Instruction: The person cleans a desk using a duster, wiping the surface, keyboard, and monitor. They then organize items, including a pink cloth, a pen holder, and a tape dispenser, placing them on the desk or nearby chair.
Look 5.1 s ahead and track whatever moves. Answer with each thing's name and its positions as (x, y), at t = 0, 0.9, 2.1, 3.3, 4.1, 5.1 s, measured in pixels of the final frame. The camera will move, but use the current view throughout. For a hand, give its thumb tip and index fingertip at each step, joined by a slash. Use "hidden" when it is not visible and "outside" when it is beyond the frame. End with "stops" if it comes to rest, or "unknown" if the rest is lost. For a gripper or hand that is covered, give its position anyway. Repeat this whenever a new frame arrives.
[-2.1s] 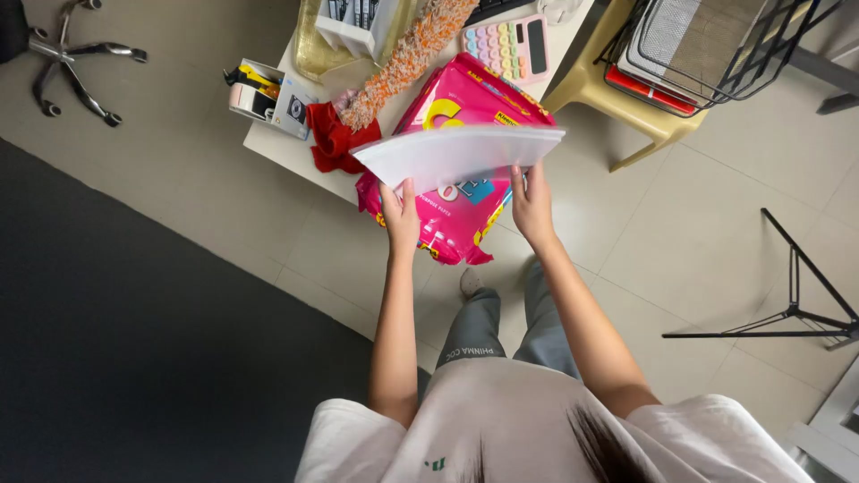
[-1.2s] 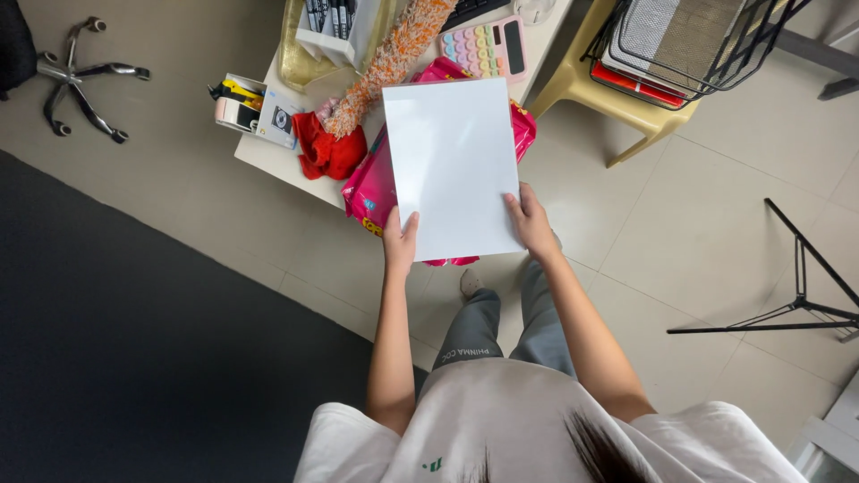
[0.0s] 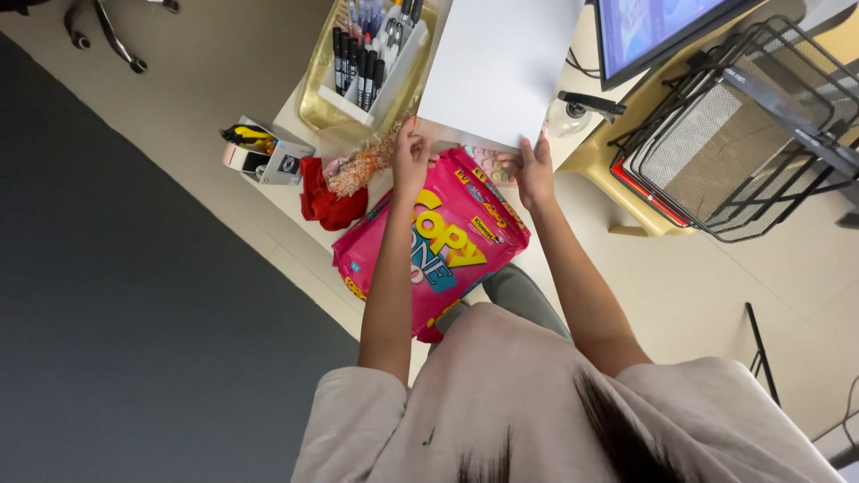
stack of white paper: (497, 60) (470, 153) (470, 153) (470, 153) (470, 153) (497, 68)
pink Copy One paper pack: (435, 247) (439, 241) (429, 283) (421, 284) (439, 243) (434, 253)
left hand: (429, 140)/(414, 118) (379, 255)/(358, 237) (341, 291)/(366, 280) (324, 303)/(335, 285) (370, 248)/(361, 236) (455, 99)/(443, 72)
right hand: (526, 139)/(528, 129) (461, 302)/(472, 287) (457, 341)/(452, 331) (446, 341)/(454, 316) (465, 289)/(466, 297) (524, 154)/(535, 141)

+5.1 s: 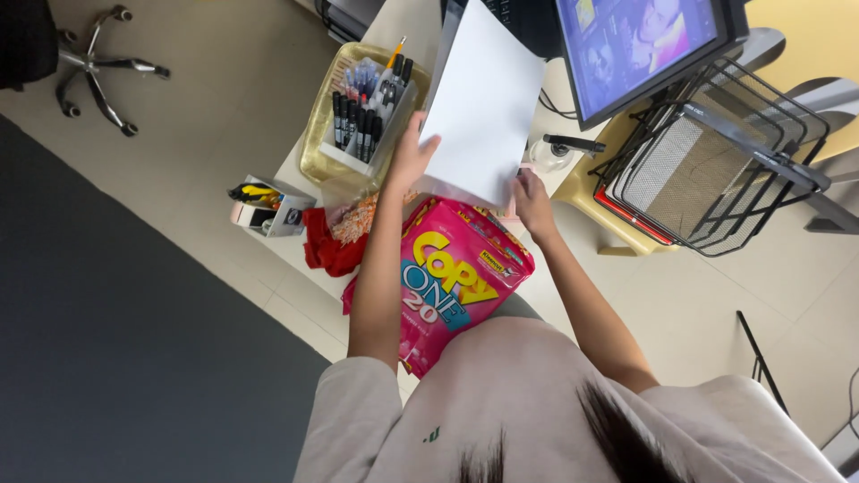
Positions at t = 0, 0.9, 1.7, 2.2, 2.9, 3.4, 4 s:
stack of white paper: (481, 107) (421, 256) (553, 253) (639, 266) (692, 196) (716, 158) (716, 157)
left hand: (442, 137)/(428, 114) (378, 291)/(359, 271) (495, 288)/(488, 269) (597, 278)/(591, 259) (648, 199)/(641, 181) (649, 180)/(649, 164) (638, 202)/(634, 177)
right hand: (511, 183)/(520, 170) (459, 292)/(470, 279) (584, 315)/(592, 307) (676, 313)/(676, 307) (715, 261)/(726, 247) (732, 216)/(749, 205) (719, 242)/(734, 230)

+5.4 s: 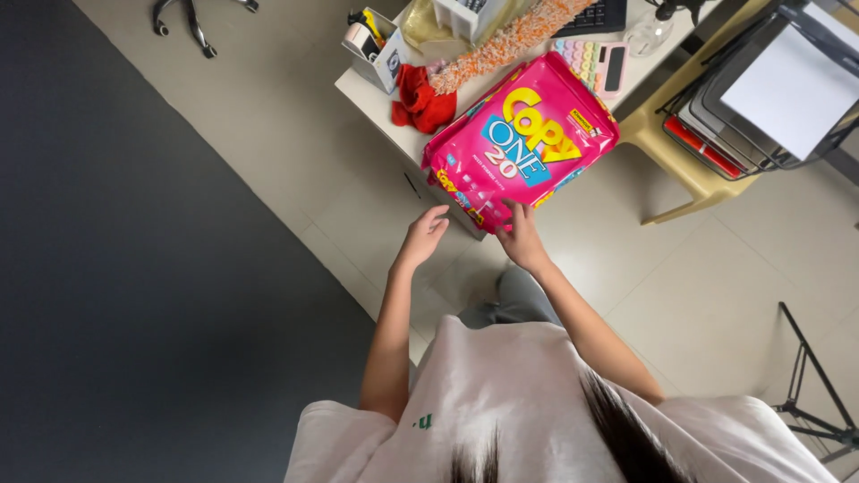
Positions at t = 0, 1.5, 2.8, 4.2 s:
orange and white fluffy duster: (510, 43) (510, 43) outside outside
left hand: (447, 221)/(446, 207) (356, 56)/(358, 38) (399, 30)/(411, 22) outside
right hand: (499, 228)/(506, 199) (382, 46)/(398, 13) (480, 105)/(477, 94) outside

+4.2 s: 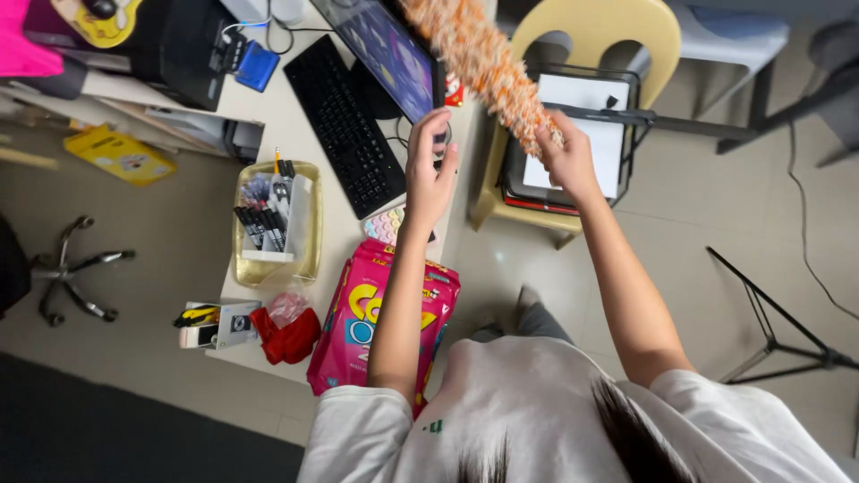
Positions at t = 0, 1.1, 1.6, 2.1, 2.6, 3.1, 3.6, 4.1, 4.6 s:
orange and white fluffy duster: (483, 64) outside outside outside outside outside (443, 60) (442, 24) outside
lucky cat figurine on red base: (454, 89) (454, 89) (454, 89) (454, 89) (454, 89) (454, 89) (454, 89) (454, 89) (448, 69)
left hand: (454, 144)/(447, 112) (420, 29)/outside (428, 19)/outside outside outside (426, 13)/outside (429, 10)/outside (487, 60)/(490, 41) (463, 59)/(428, 36)
right hand: (533, 133)/(530, 120) (397, 21)/(391, 28) (464, 97)/(448, 78) (429, 32)/(420, 40) outside (428, 68)/(415, 73) (468, 135)/(457, 146) (505, 109)/(497, 109) (499, 22)/(501, 20)

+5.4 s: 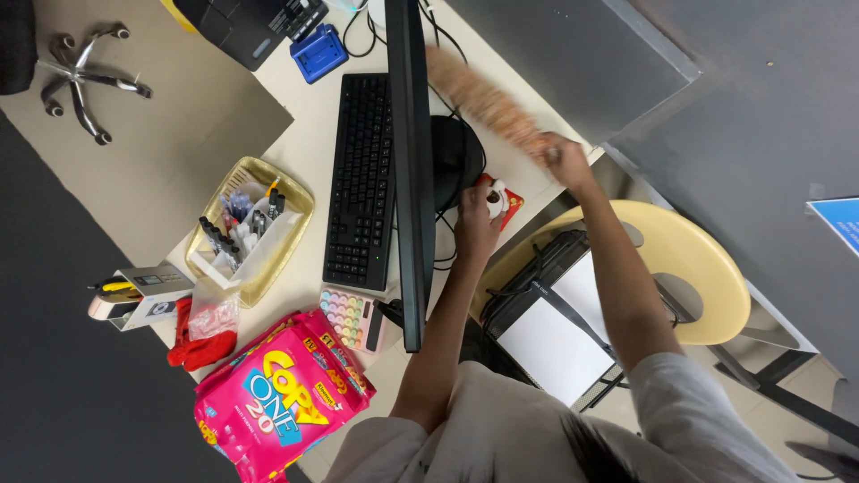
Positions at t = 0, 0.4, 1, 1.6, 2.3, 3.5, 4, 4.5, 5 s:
orange and white fluffy duster: (486, 105) (503, 143) (606, 224) (614, 265) (552, 248) (557, 249) (556, 254) (539, 225) (544, 197)
lucky cat figurine on red base: (497, 201) (515, 177) (550, 158) (584, 138) (570, 152) (563, 153) (573, 144) (568, 159) (568, 159)
black cables: (446, 241) (446, 241) (446, 241) (446, 241) (446, 241) (446, 241) (446, 241) (449, 225) (457, 226)
left hand: (505, 210)/(490, 179) (521, 183)/(498, 153) (551, 161)/(535, 128) (579, 149)/(575, 111) (489, 251)/(479, 234) (566, 150)/(559, 108) (588, 128)/(556, 107) (485, 232)/(463, 216) (472, 241)/(466, 236)
right hand: (533, 157)/(525, 142) (570, 215)/(566, 197) (625, 306)/(626, 295) (637, 353)/(643, 344) (614, 304)/(607, 290) (607, 298)/(603, 289) (606, 305)/(604, 294) (592, 288)/(586, 277) (585, 262)/(582, 253)

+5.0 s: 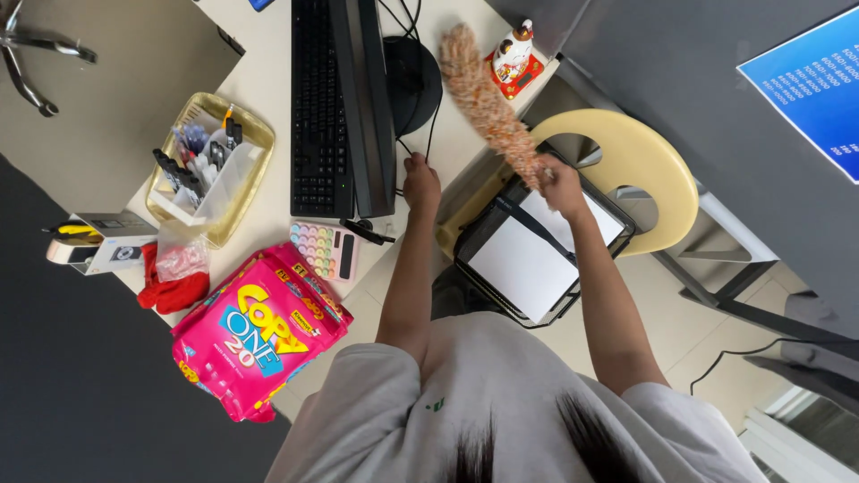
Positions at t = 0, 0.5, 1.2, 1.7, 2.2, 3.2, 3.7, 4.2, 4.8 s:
orange and white fluffy duster: (491, 107) (439, 44) (429, 70) (479, 157) (509, 93) (560, 124) (510, 154) (482, 228) (510, 304)
black cables: (413, 153) (423, 115) (414, 97) (416, 99) (417, 170) (417, 170) (421, 181) (412, 171) (411, 190)
left hand: (428, 165)/(422, 161) (438, 124)/(427, 107) (436, 105)/(429, 96) (435, 109)/(431, 103) (474, 121)/(454, 88) (514, 150)/(507, 132) (440, 205)/(442, 193) (418, 184)/(410, 171) (443, 272)/(444, 266)
right hand: (534, 170)/(532, 162) (500, 106)/(493, 91) (489, 101)/(474, 88) (538, 196)/(527, 180) (589, 184)/(585, 162) (619, 251)/(626, 229) (564, 210)/(559, 197) (540, 257)/(529, 244) (573, 318)/(561, 305)

